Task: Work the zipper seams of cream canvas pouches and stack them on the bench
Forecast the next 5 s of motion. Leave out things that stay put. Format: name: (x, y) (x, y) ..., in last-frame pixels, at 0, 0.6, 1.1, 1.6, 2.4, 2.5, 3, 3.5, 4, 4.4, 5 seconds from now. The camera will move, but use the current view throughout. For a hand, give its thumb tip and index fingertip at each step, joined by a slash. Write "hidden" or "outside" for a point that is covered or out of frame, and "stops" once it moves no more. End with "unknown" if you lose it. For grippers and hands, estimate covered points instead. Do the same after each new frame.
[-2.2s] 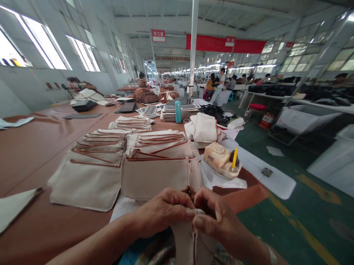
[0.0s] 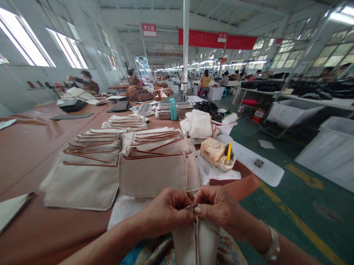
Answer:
cream canvas pouch with brown lining: (196, 241) (199, 255) (203, 253) (204, 252) (206, 252) (205, 252) outside (201, 258) (188, 264) (197, 249) (202, 248)
left hand: (203, 216)/(193, 224) (197, 231)/(196, 231) (205, 227)/(195, 233) (205, 227)/(197, 234) (208, 222)/(186, 231) (206, 221)/(185, 229) (215, 248)/(193, 240) (184, 248)/(184, 233) (208, 249)/(194, 238) (196, 227)/(195, 227) (205, 221)/(194, 222)
right hand: (195, 212)/(198, 212) (203, 232)/(198, 233) (218, 215)/(207, 214) (208, 219)/(214, 228) (205, 221)/(216, 229) (207, 219)/(218, 228) (221, 239)/(213, 233) unknown

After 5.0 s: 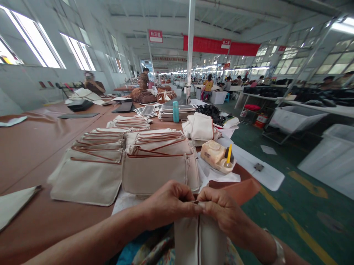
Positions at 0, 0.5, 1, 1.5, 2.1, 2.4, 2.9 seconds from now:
cream canvas pouch with brown lining: (199, 237) (198, 239) (198, 243) (197, 246) (198, 246) (197, 248) (198, 241)
left hand: (202, 213)/(192, 214) (194, 214)/(192, 219) (192, 216)/(192, 220) (200, 205)/(197, 227) (198, 223)/(192, 233) (200, 224)/(192, 233) (193, 198)/(190, 219)
right hand: (197, 206)/(201, 215) (199, 210)/(197, 212) (199, 212)/(196, 212) (204, 219)/(199, 224) (204, 208)/(214, 228) (206, 225)/(210, 231) (201, 215)/(212, 229)

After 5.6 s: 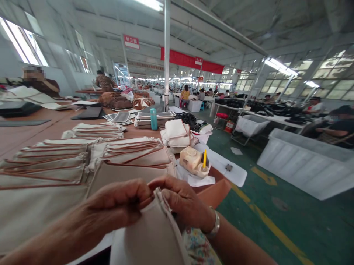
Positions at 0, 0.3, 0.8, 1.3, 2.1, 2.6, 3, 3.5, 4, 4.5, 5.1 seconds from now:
cream canvas pouch with brown lining: (148, 236) (151, 249) (155, 260) (160, 256) (164, 256) (164, 256) (164, 261) outside outside outside outside
left hand: (142, 210)/(141, 213) (139, 226)/(153, 221) (163, 231)/(160, 235) (160, 222)/(159, 230) (169, 227)/(164, 235) (165, 229)/(162, 235) (161, 235)/(162, 241) (170, 224)/(170, 241) (168, 234)/(163, 248) (171, 234)/(163, 249) (165, 241)/(159, 249)
right hand: (161, 195)/(149, 189) (166, 213)/(165, 215) (171, 225)/(167, 233) (172, 222)/(170, 233) (170, 223)/(174, 229) (167, 221)/(170, 228) (171, 227)/(169, 228) (176, 233)/(169, 243) (180, 228)/(172, 227) (175, 246)/(173, 236) (169, 235)/(177, 245)

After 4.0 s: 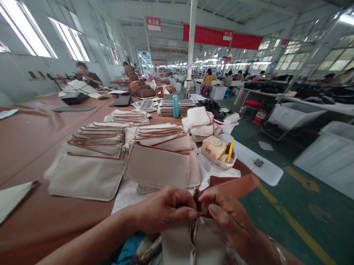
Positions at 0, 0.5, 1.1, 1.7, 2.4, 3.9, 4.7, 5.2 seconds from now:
cream canvas pouch with brown lining: (192, 241) (194, 244) (192, 246) (196, 242) (197, 239) (202, 244) (200, 248) (201, 250)
left hand: (200, 215)/(193, 224) (204, 216)/(194, 226) (196, 219)/(190, 224) (197, 235)/(187, 219) (186, 212)/(186, 217) (199, 203)/(191, 217) (202, 228)/(194, 230) (209, 220)/(194, 227)
right hand: (210, 212)/(201, 209) (204, 225)/(202, 216) (201, 215)/(208, 226) (204, 210)/(210, 222) (199, 208)/(192, 217) (205, 222)/(204, 232) (205, 232)/(209, 230) (203, 230)/(211, 228)

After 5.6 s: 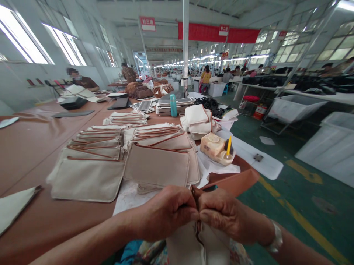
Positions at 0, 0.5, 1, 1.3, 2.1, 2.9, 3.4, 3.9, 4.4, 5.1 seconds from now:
cream canvas pouch with brown lining: (197, 244) (195, 242) (186, 227) (180, 237) (192, 228) (193, 228) (193, 231) (192, 234) (191, 232) (190, 238)
left hand: (198, 216)/(188, 221) (202, 235)/(180, 227) unknown
right hand: (200, 216)/(210, 227) (225, 211)/(209, 203) (215, 205)/(215, 207) (195, 227)/(190, 215) (197, 204)/(198, 207) (194, 201)/(198, 204) (202, 208)/(200, 216) (204, 214)/(197, 211) (213, 214)/(202, 204) (211, 222)/(201, 217)

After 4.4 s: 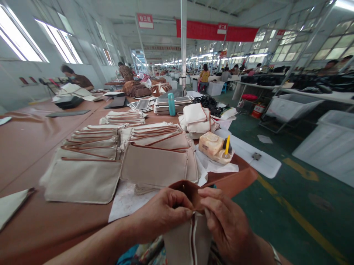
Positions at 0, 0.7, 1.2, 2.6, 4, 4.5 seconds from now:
cream canvas pouch with brown lining: (188, 235) (187, 241) (188, 240) (195, 227) (184, 97) (190, 109)
cream canvas pouch with brown lining: (154, 166) (154, 166) (154, 166) (154, 166) (149, 172) (152, 172)
left hand: (194, 217)/(192, 223) (190, 223)/(193, 226) (179, 226)/(184, 232) (199, 211)/(180, 222) (152, 160)/(155, 152) (165, 163)/(168, 166)
right hand: (211, 216)/(200, 206) (208, 225)/(198, 221) (219, 227)/(208, 220) (198, 217)/(202, 220) (197, 98)/(199, 97) (178, 146)/(178, 146)

